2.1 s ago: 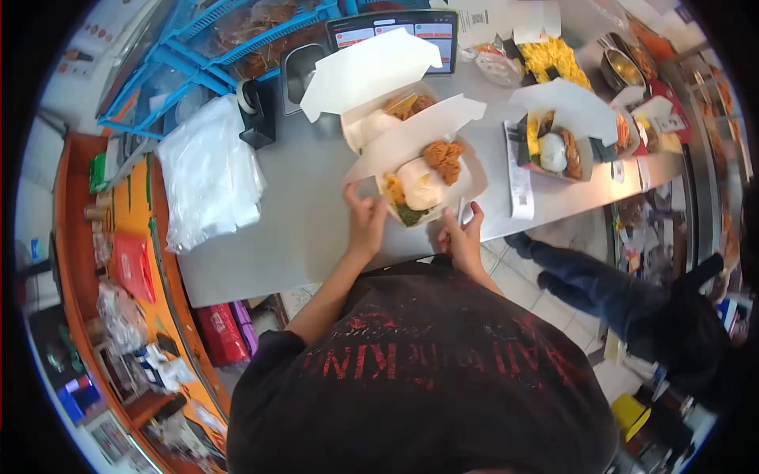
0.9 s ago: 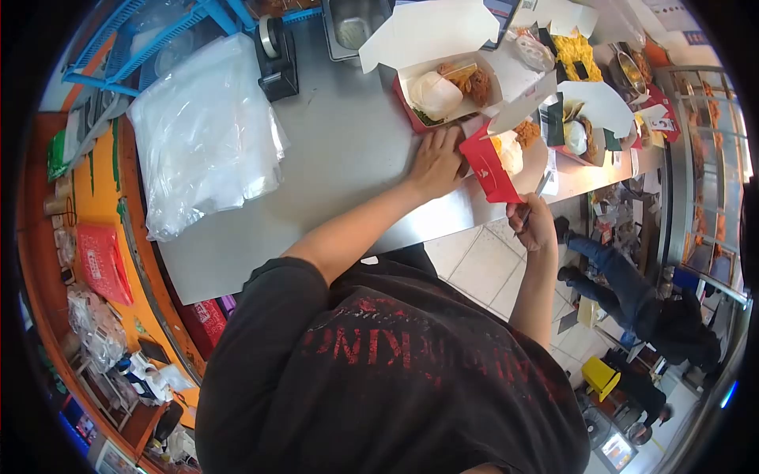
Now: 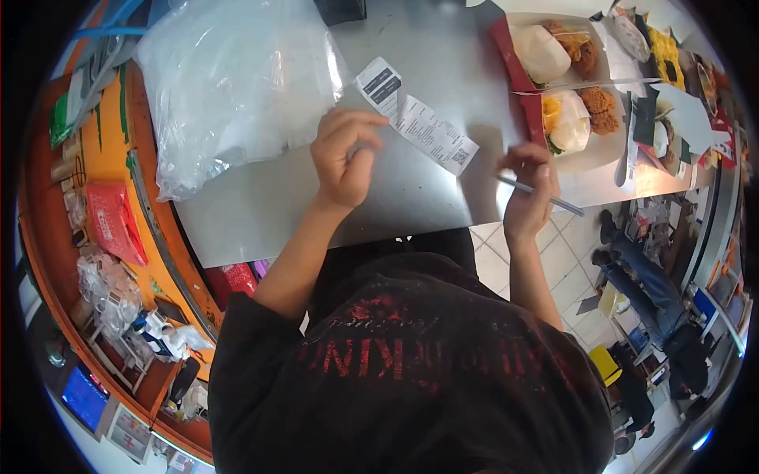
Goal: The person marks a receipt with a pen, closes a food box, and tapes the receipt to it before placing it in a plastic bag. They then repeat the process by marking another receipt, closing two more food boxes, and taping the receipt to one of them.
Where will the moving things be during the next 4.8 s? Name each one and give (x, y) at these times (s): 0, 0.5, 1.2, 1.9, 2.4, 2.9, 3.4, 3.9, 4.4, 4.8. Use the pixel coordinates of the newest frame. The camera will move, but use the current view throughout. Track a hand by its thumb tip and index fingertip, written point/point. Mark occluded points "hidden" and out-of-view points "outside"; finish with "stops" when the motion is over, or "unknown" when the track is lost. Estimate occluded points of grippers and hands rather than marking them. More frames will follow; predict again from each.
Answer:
white paper receipt: (416, 118) (423, 114) (425, 107) (428, 110) (424, 110) (429, 106) stops
blue-gray pen: (541, 196) (496, 149) (468, 139) (473, 152) (494, 166) (484, 158) (473, 151) (476, 161) (479, 163) (472, 164)
left hand: (383, 148)/(390, 139) (421, 150)/(428, 89) (430, 146)/(426, 76) (425, 142)/(427, 76) (429, 146)/(430, 74) (422, 141)/(421, 78) (427, 142)/(421, 77) unknown
right hand: (545, 164)/(515, 152) (477, 116)/(457, 131) (431, 117)/(438, 120) (437, 119)/(443, 126) (479, 137)/(488, 99) (457, 126)/(461, 123) (443, 127)/(448, 131) (445, 134)/(451, 138) (450, 137)/(456, 143) (441, 141)/(447, 139)

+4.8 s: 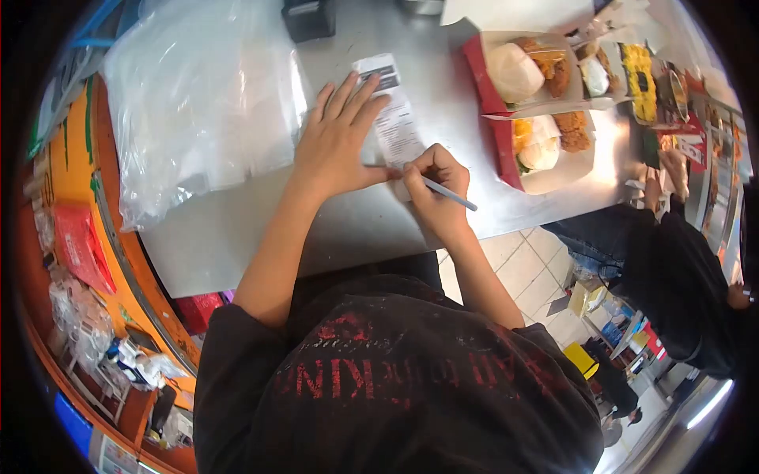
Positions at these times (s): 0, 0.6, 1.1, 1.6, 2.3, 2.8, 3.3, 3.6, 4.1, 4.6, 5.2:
red and white food box: (544, 145) (551, 142) (454, 162) (435, 168) (437, 158) (430, 163) (432, 170) (428, 172) (431, 168) (432, 165) (433, 151)
white paper receipt: (394, 123) (341, 93) stops
blue-gray pen: (439, 188) (384, 49) stops
left hand: (390, 170)/(389, 100) (559, 92)/(565, 76) (459, 74)/(480, 71) (401, 171)/(377, 144) (408, 172)/(369, 155) (404, 176)/(375, 147) (415, 194)/(390, 153) (410, 219)/(384, 161) (392, 220)/(416, 208) (397, 227)/(406, 211) (436, 218)/(459, 198)
right hand: (408, 168)/(414, 166) (620, 111)/(625, 103) (570, 140)/(571, 131) (497, 195)/(524, 178) (469, 186)/(503, 178) (477, 196)/(494, 177) (489, 204)/(500, 199) (489, 208)/(506, 178) (484, 240)/(499, 207) (484, 233)/(480, 210) (473, 217)/(478, 193)

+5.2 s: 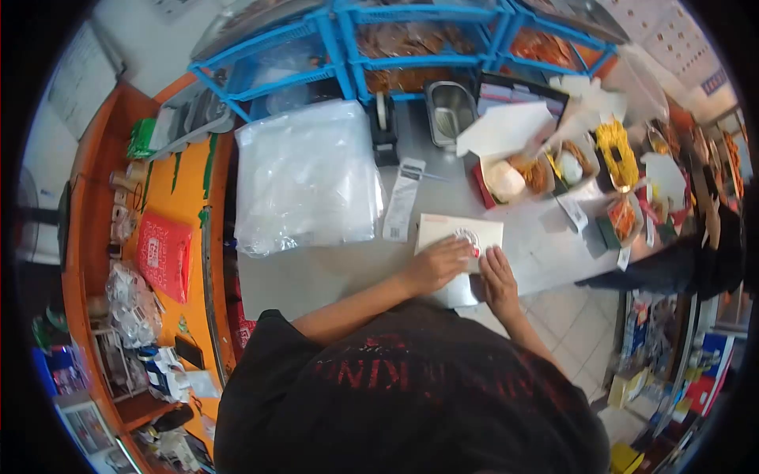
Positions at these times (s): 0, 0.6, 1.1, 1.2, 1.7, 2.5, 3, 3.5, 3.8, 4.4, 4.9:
left hand: (457, 274)/(469, 258) (454, 273)/(473, 245) (454, 268)/(472, 240) (455, 270)/(472, 240) (453, 271)/(466, 252) (457, 277)/(469, 253) (457, 274)/(479, 244) (455, 272)/(476, 242) (467, 277)/(478, 243) (459, 281)/(475, 250) (457, 275)/(473, 253)
right hand: (483, 277)/(482, 257) (479, 280)/(481, 250) (469, 272)/(476, 241) (469, 275)/(477, 243) (386, 138)/(389, 142) (497, 230)/(517, 212) (488, 275)/(505, 244) (479, 277)/(482, 245) (485, 273)/(488, 247) (479, 279)/(487, 253) (478, 272)/(487, 245)

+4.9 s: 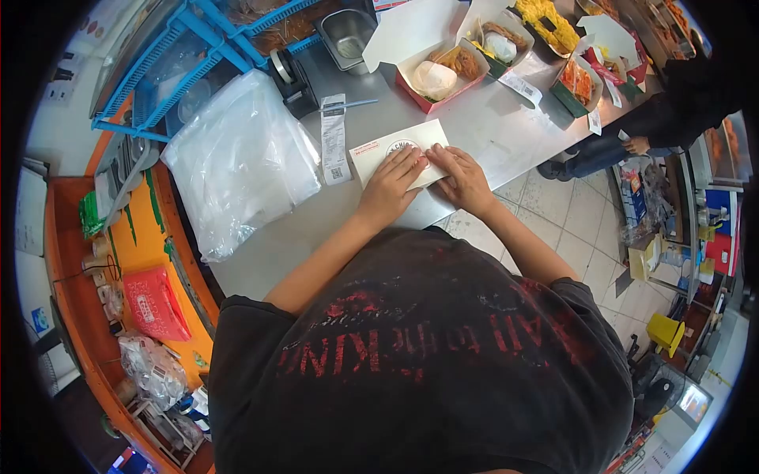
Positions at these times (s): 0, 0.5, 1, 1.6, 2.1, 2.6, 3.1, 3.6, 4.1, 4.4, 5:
red and white food box: (441, 73) (441, 73) (441, 73) (441, 73) (441, 73) (440, 77) (407, 157) (408, 159) (408, 154) (408, 156) (407, 166)
left hand: (417, 190)/(423, 160) (420, 190)/(425, 171) (409, 197)/(414, 179) (402, 201)/(403, 190) (408, 193)/(404, 181) (412, 89)/(394, 79) (347, 178)/(338, 157) (350, 73)/(347, 57) (345, 93)/(345, 92) (361, 124)/(353, 117) (362, 183)/(318, 174)
right hand: (440, 179)/(435, 146) (437, 186)/(438, 146) (445, 191)/(444, 177) (412, 196)/(458, 167) (438, 185)/(470, 148) (482, 67)/(486, 71) (467, 141)/(471, 151) (441, 61)/(432, 51) (451, 73)/(441, 68) (456, 106)/(447, 92) (452, 154)/(471, 130)

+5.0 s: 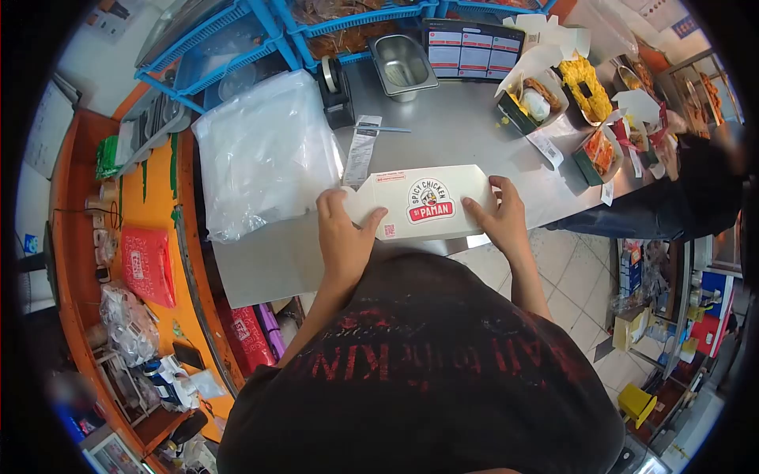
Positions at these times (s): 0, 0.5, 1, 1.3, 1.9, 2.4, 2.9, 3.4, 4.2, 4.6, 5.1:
red and white food box: (425, 203) (423, 206) (424, 213) (426, 200) (425, 192) (426, 193) (427, 200) (426, 195) (361, 224) (309, 249) (326, 232)
left hand: (381, 209)/(342, 190) (371, 196)/(363, 205) (391, 218)/(386, 216) (397, 203)/(388, 198) (395, 197)/(381, 196) (398, 196)/(380, 202) (400, 228)/(397, 201) (398, 235)/(399, 212) (356, 267)/(350, 220) (313, 276)/(302, 249) (335, 266)/(319, 238)
right hand: (468, 201)/(491, 182) (470, 201)/(479, 198) (472, 195)/(475, 185) (463, 193)/(468, 182) (463, 189)/(467, 172) (467, 187)/(473, 167) (468, 202)/(484, 166) (469, 216)/(477, 184) (452, 178)/(454, 158) (346, 101)/(350, 103) (338, 119)/(344, 125)

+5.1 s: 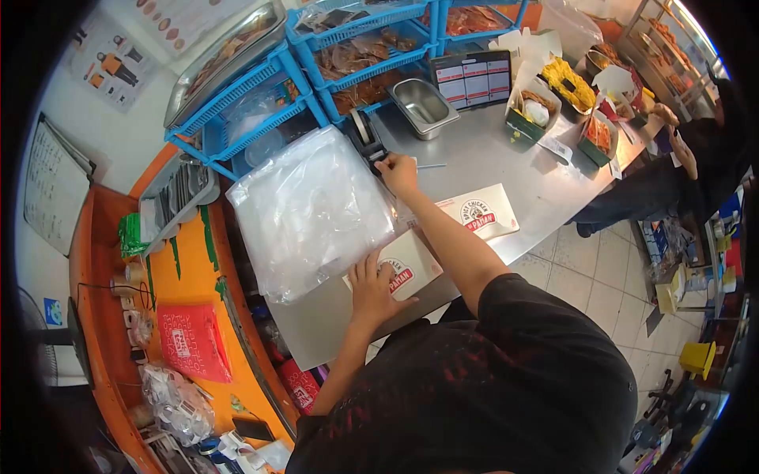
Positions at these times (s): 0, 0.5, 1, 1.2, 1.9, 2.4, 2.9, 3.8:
red and white food box: (395, 270) (393, 270) (393, 270) (392, 270) (397, 268) (470, 221) stops
white paper receipt: (400, 216) (400, 216) (400, 216) (400, 216) (400, 216) (400, 216) (406, 195) (304, 240)
left hand: (412, 300)/(392, 276) (411, 297)/(407, 297) (405, 299)/(402, 290) (406, 301)/(406, 287) (405, 292)/(389, 253) (473, 252)/(471, 190) (393, 194)/(373, 184) (295, 238)/(292, 231)
right hand: (378, 165)/(384, 170) (418, 262)/(413, 251) (421, 289)/(452, 245) (419, 291)/(451, 247) (479, 247)/(500, 215) (516, 176)/(509, 173) (416, 176)/(411, 175) (375, 151)/(376, 154)

